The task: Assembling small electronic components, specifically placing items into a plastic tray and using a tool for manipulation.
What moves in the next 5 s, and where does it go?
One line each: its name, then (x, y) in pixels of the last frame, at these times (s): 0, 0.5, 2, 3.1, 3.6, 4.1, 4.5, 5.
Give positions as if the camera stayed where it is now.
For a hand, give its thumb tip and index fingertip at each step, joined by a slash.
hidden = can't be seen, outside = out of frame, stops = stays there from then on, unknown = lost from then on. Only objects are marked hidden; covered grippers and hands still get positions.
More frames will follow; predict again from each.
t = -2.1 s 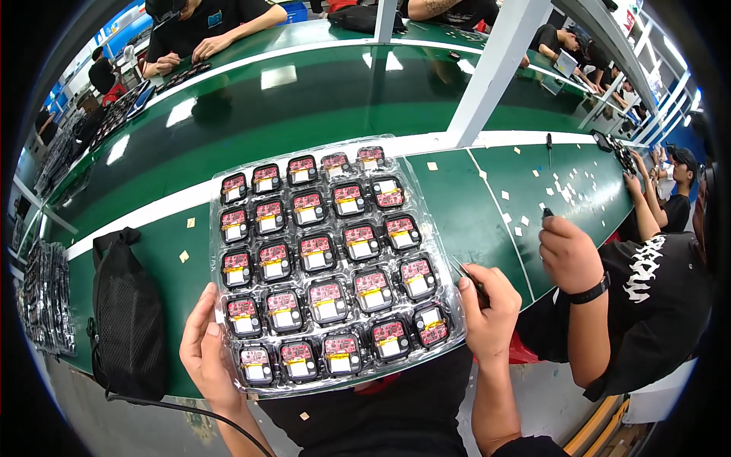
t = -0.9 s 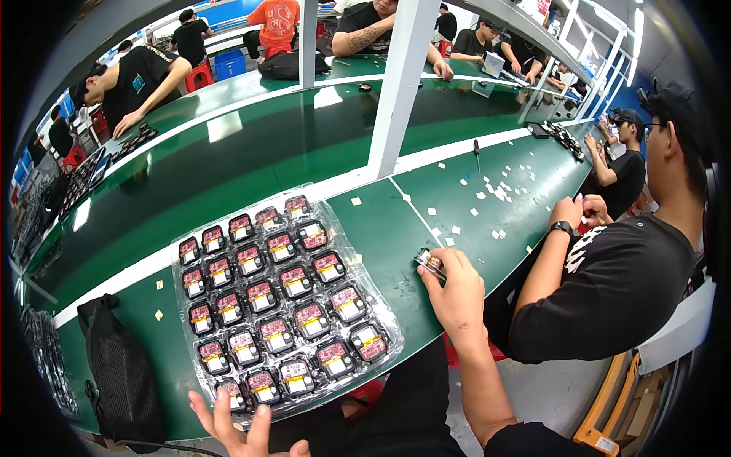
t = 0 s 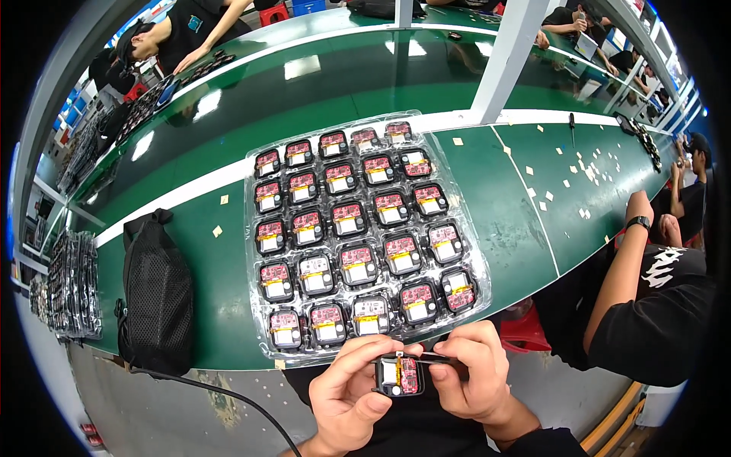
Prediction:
metal tweezers: (432, 360) (417, 357) (412, 351) (488, 249) (491, 249) (491, 235) (487, 238) (489, 243)
black watch case with red circuit board: (400, 375) (400, 371) (399, 364) (367, 137) stops
left hand: (380, 402)/(393, 341) (389, 400)/(387, 335) (394, 392)/(385, 331) (380, 153)/(371, 145) (330, 145)/(330, 116) (225, 284)/(233, 260) (249, 290)/(253, 272) (251, 292)/(256, 275)
right hand: (411, 375)/(436, 340) (426, 360)/(431, 348) (422, 355)/(426, 344) (486, 254)/(491, 244) (487, 256)/(492, 245) (494, 242)/(491, 236) (487, 241)/(487, 233) (487, 245)/(488, 236)

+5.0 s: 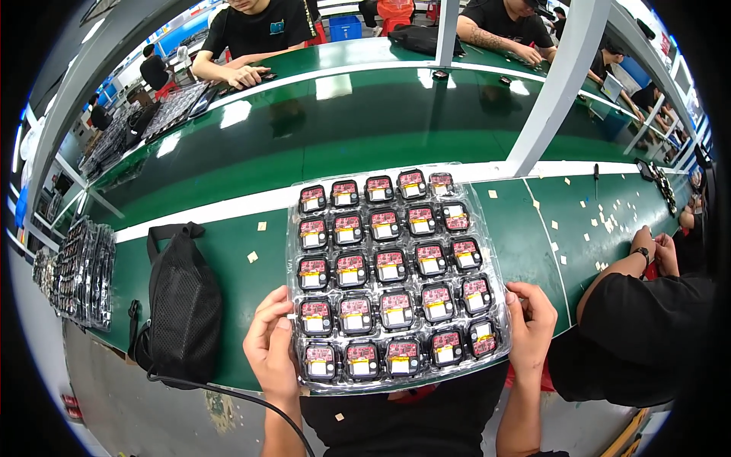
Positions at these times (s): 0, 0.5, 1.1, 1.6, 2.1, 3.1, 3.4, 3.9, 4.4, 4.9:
metal tweezers: (512, 292) (512, 290) (512, 290) (512, 292) (512, 292) (509, 290) (514, 268) (535, 274) (481, 423) (439, 383)
black watch case with red circuit board: hidden hidden hidden hidden hidden (516, 253) (516, 253) (535, 262) (436, 405) (423, 399)
left hand: (283, 320)/(289, 304) (284, 319)/(292, 307) (287, 320)/(294, 308) (287, 321)/(294, 308) (286, 319)/(292, 306) (268, 319)/(276, 302) (290, 374)/(279, 327) (396, 420)/(371, 386) (435, 428)/(429, 368) (426, 423)/(413, 366)
right hand: (509, 295)/(512, 286) (510, 293)/(513, 286) (512, 295)/(513, 288) (512, 294)/(513, 287) (512, 295)/(512, 288) (507, 294)/(511, 282) (505, 271)/(523, 251) (524, 270)/(544, 259) (429, 445)/(478, 386) (447, 391)/(454, 378)

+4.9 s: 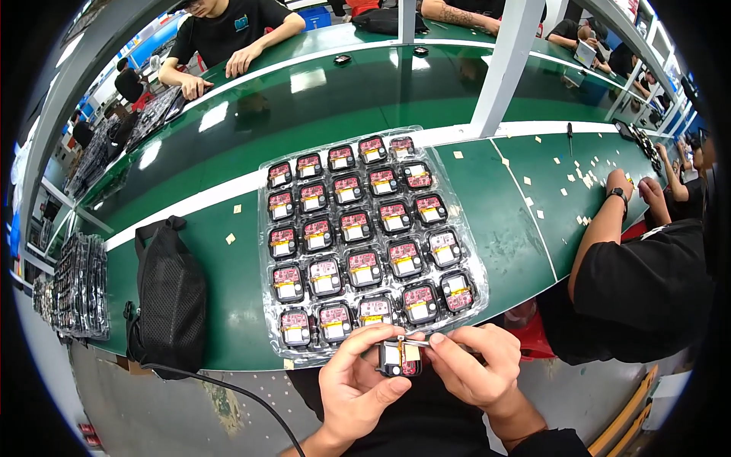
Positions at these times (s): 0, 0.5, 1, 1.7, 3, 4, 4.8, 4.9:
metal tweezers: (419, 343) (418, 344) (418, 342) (415, 343) (415, 348) (507, 252) (499, 247) (497, 246)
black watch case with red circuit board: (400, 358) (401, 359) (403, 357) (400, 358) (405, 362) (382, 300) (409, 147) (409, 146)
left hand: (408, 385)/(389, 326) (412, 385)/(391, 326) (415, 380)/(395, 322) (412, 379)/(393, 321) (416, 382)/(393, 328) (397, 338)/(369, 257) (420, 162)/(406, 144) (428, 168)/(404, 143)
right hand: (430, 352)/(432, 335) (426, 350)/(431, 337) (425, 347)/(430, 336) (424, 348)/(429, 336) (424, 354)/(428, 343) (505, 259)/(507, 250) (497, 252)/(499, 244) (496, 252)/(498, 243)

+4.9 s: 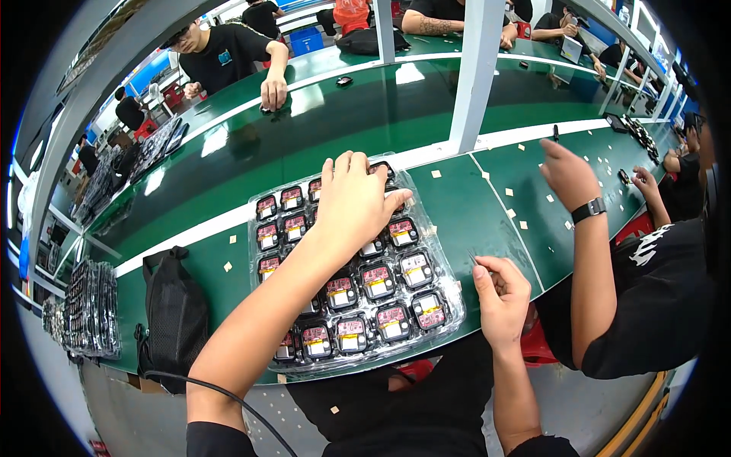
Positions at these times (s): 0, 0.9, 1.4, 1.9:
left hand: (403, 192)/(380, 169) (379, 207)/(350, 172) (378, 223)/(342, 168) (303, 425)/(276, 398)
right hand: (475, 268)/(478, 260) (473, 274)/(475, 264) (483, 271)/(484, 265) (488, 258)/(487, 255)

